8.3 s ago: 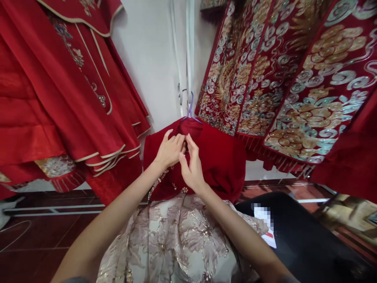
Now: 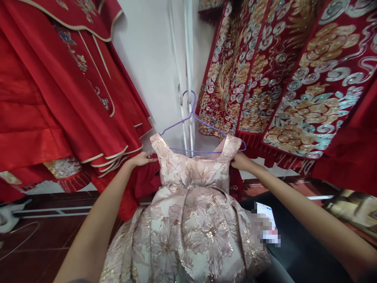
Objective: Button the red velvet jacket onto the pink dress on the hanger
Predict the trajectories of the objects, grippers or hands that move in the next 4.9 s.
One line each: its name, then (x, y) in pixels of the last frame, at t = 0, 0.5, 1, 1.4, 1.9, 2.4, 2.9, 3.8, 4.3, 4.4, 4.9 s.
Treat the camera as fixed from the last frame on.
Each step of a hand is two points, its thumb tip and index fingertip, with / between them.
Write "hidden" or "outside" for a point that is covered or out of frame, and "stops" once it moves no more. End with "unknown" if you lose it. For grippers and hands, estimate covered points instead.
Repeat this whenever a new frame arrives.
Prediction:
red velvet jacket: (147, 179) (196, 149) (196, 145) (196, 150) (196, 154) (195, 157) (194, 155) (199, 152) (202, 156) (204, 156) (197, 156)
left hand: (157, 162)/(148, 163) (152, 137)/(152, 137) (156, 149)/(152, 147) (189, 161)/(189, 159) (187, 159)/(184, 156) (187, 161)/(187, 154) (192, 159)/(190, 158) (195, 170)/(194, 157) (192, 162)/(193, 155) (191, 161)/(192, 154) (189, 170)/(190, 155)
right hand: (227, 163)/(223, 162) (244, 135)/(238, 135) (244, 155)/(245, 143) (200, 165)/(198, 159) (199, 163)/(197, 152) (194, 155)/(192, 152) (193, 155)/(192, 152) (197, 162)/(197, 147) (202, 159)/(199, 144) (200, 158)/(196, 143) (195, 161)/(193, 147)

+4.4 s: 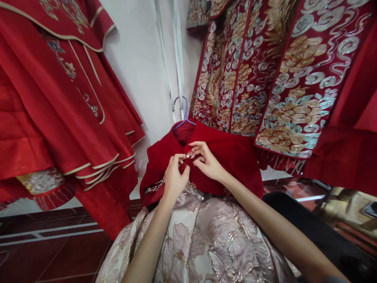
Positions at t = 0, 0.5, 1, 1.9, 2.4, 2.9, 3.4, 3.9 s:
red velvet jacket: (198, 159) (191, 160) (191, 160) (188, 160) (188, 163) stops
left hand: (186, 166)/(186, 158) (184, 175)/(185, 160) (180, 181)/(178, 172) (188, 181)/(191, 171) (176, 174)/(171, 170) (169, 175)/(165, 174) stops
right hand: (195, 162)/(190, 146) (190, 165)/(187, 151) (195, 184)/(186, 164) (205, 173)/(204, 172) (190, 194)/(186, 190) (188, 187)/(184, 185) (172, 173)/(168, 171) (171, 171)/(167, 170)

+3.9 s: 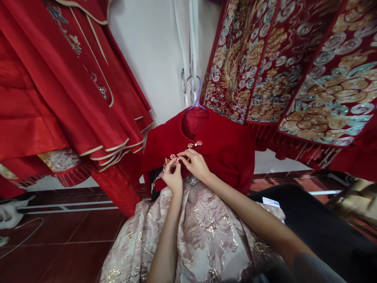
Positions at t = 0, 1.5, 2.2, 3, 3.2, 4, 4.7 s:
left hand: (178, 162)/(176, 158) (183, 186)/(181, 181) (180, 183)/(181, 181) (182, 181)/(179, 181) (184, 181)/(178, 179) (174, 159)/(174, 159) (169, 157)/(172, 157)
right hand: (181, 157)/(177, 156) (184, 181)/(182, 180) (184, 180)/(181, 178) (193, 184)/(188, 182) (192, 184)/(188, 183) stops

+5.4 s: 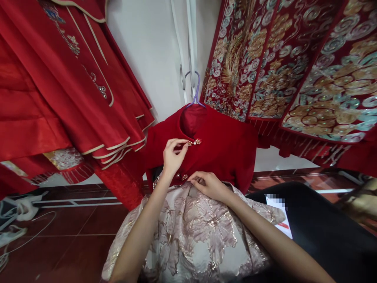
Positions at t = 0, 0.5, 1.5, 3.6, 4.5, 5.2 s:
red velvet jacket: (200, 149) (200, 147) (198, 132) (156, 170) stops
pink floral brocade dress: (191, 230) (191, 230) (191, 230) (197, 207) (190, 213) (182, 212)
left hand: (188, 145)/(188, 142) (197, 146)/(197, 144) (186, 129)/(172, 122) unknown
right hand: (192, 181)/(188, 182) (204, 167)/(199, 166) (208, 131)/(233, 116) (260, 162)/(251, 164) (228, 125)/(231, 125) (235, 115)/(240, 122)

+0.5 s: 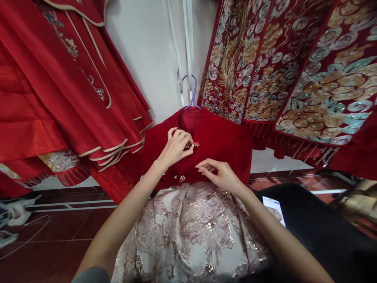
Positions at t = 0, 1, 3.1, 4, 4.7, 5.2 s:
red velvet jacket: (197, 149) (195, 134) (153, 172) stops
pink floral brocade dress: (191, 230) (191, 230) (194, 209) (191, 211) stops
left hand: (194, 148)/(194, 146) (183, 131)/(169, 125) unknown
right hand: (201, 169)/(196, 168) (205, 133)/(229, 119) (256, 163)/(247, 166) (224, 127)/(227, 127) (230, 118)/(236, 124) (231, 118)/(236, 125)

